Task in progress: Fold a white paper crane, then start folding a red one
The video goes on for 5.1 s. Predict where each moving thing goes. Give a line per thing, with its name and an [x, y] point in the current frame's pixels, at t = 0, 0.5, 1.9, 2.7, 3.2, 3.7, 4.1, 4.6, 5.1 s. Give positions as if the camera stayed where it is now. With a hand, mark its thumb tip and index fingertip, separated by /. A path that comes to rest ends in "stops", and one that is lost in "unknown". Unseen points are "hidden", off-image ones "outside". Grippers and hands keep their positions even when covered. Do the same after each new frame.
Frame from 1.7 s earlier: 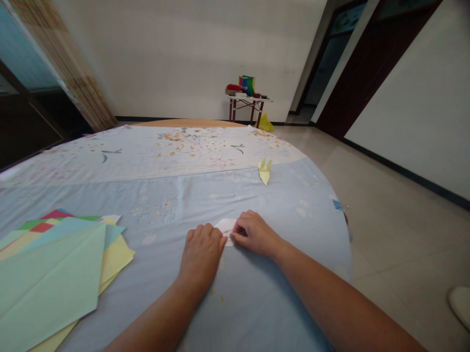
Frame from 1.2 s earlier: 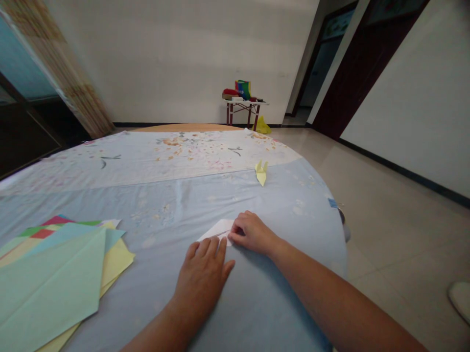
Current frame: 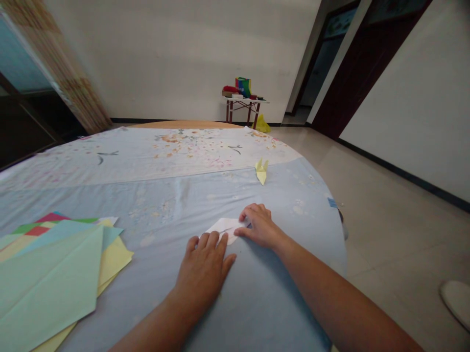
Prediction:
left hand: [232, 254]/[230, 237] [216, 242]/[215, 232] [219, 245]/[221, 244] [218, 241]/[219, 245] [218, 239]/[219, 244] [216, 239]/[218, 238] [210, 253]/[222, 242] [208, 252]/[223, 240] [205, 252]/[220, 241]
right hand: [235, 233]/[240, 222] [236, 232]/[237, 226] [228, 249]/[225, 238] [224, 244]/[227, 241] [225, 236]/[230, 238] [224, 236]/[231, 237] [224, 234]/[231, 237] [224, 235]/[232, 230] [236, 231]/[244, 226]

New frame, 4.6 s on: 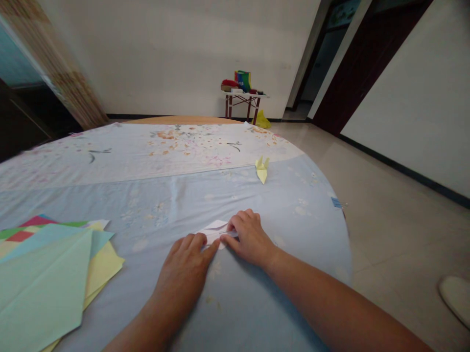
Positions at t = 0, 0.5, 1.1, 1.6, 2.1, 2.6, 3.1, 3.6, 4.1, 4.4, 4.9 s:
white folded paper: [217, 233] [220, 233] [217, 234] [217, 233] [219, 230] [219, 244] [221, 246] [222, 243] [222, 240] stops
left hand: [206, 256]/[222, 243] [203, 257]/[219, 244] [195, 257]/[208, 251] [205, 239]/[202, 234] [203, 242]/[205, 245] [206, 266]/[215, 253] [214, 263]/[215, 266] [219, 259]/[219, 264] [218, 256]/[218, 261] [220, 253]/[217, 262] [219, 251]/[215, 259]
right hand: [223, 238]/[231, 232] [235, 234]/[244, 228] [228, 241]/[238, 230] [227, 243]/[231, 220] [236, 226]/[232, 227] [237, 257]/[230, 247] [233, 263]/[228, 259] [232, 257]/[230, 253] [228, 250]/[233, 250] stops

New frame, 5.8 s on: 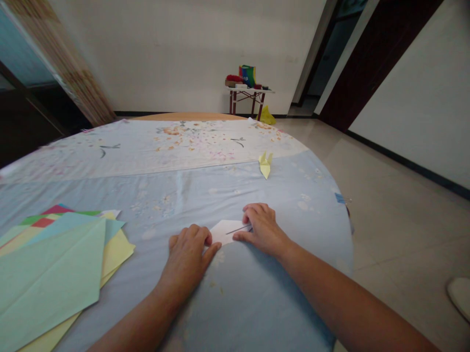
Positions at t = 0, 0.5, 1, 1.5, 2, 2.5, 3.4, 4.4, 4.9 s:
left hand: [217, 244]/[210, 246] [215, 245]/[208, 247] [226, 253]/[220, 261] [221, 241]/[214, 227] [216, 241]/[226, 233] [222, 246]/[225, 245] [220, 235]/[216, 243] [221, 234]/[216, 240] [220, 234]/[216, 239]
right hand: [234, 239]/[244, 224] [236, 238]/[235, 219] [235, 231]/[235, 214] [233, 239]/[229, 245] [235, 242]/[229, 229] [230, 243]/[229, 239] [229, 232]/[233, 234] [228, 233]/[233, 234] [223, 230]/[233, 223]

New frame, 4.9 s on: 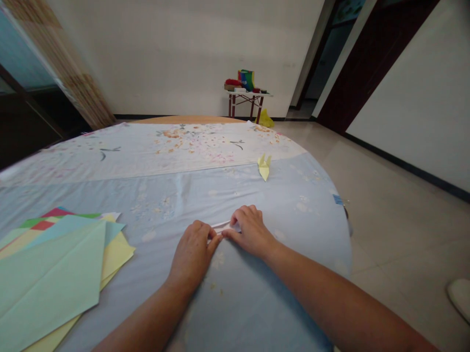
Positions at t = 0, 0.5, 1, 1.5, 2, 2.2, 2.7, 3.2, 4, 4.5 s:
white folded paper: [222, 229] [224, 230] [224, 230] [224, 234] [216, 248] [215, 238] [211, 222] [213, 225] [222, 209] [223, 208]
left hand: [220, 236]/[216, 241] [214, 240]/[206, 243] [211, 240]/[216, 227] [216, 233]/[216, 235] [221, 235]/[223, 239] [218, 230]/[220, 231] [208, 218]/[210, 215] [214, 222]/[214, 223] [230, 212]/[227, 214] [226, 220]/[231, 213]
right hand: [223, 232]/[233, 225] [234, 232]/[245, 220] [235, 233]/[233, 220] [234, 233]/[234, 222] [229, 226]/[227, 221] [226, 213]/[225, 198] [219, 217]/[220, 218] [220, 221]/[223, 221] [230, 216]/[229, 215] [227, 219]/[228, 217]

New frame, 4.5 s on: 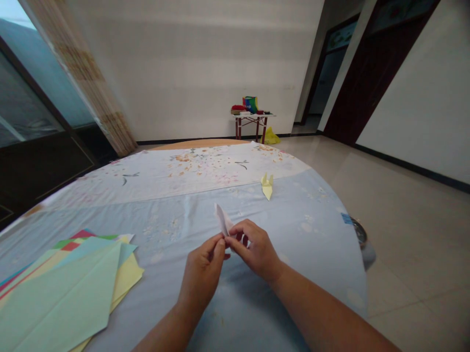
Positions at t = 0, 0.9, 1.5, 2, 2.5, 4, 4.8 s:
white folded paper: [225, 230] [228, 234] [226, 241] [227, 237] [225, 235] [237, 260] [237, 263]
left hand: [227, 242]/[233, 235] [231, 246]/[227, 239] [224, 237]/[219, 238] [223, 243]/[226, 238] [228, 244]/[225, 235] [232, 263]/[236, 256] [230, 265]/[241, 258]
right hand: [228, 241]/[230, 239] [235, 236]/[233, 237] [233, 236]/[237, 238] [228, 241]/[235, 238] [229, 243]/[234, 239] [238, 252]/[242, 245] [240, 244]/[245, 249]

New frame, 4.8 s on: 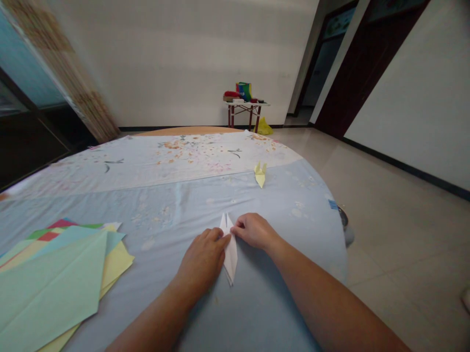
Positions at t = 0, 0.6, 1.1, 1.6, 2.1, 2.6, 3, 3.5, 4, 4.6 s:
left hand: [222, 249]/[233, 242] [227, 250]/[233, 243] [228, 251]/[234, 241] [227, 252]/[234, 242] [228, 250]/[234, 241] [229, 249]/[234, 241] [228, 250]/[234, 240] [228, 254]/[233, 238] [229, 255]/[234, 239] [222, 244]/[230, 233]
right hand: [233, 230]/[237, 234] [232, 231]/[238, 235] [225, 224]/[235, 225] [226, 219]/[233, 222] [230, 218]/[232, 221] [232, 211]/[233, 214] [229, 214]/[234, 215] [230, 213]/[227, 212] [230, 220]/[224, 215] [231, 229]/[234, 229]

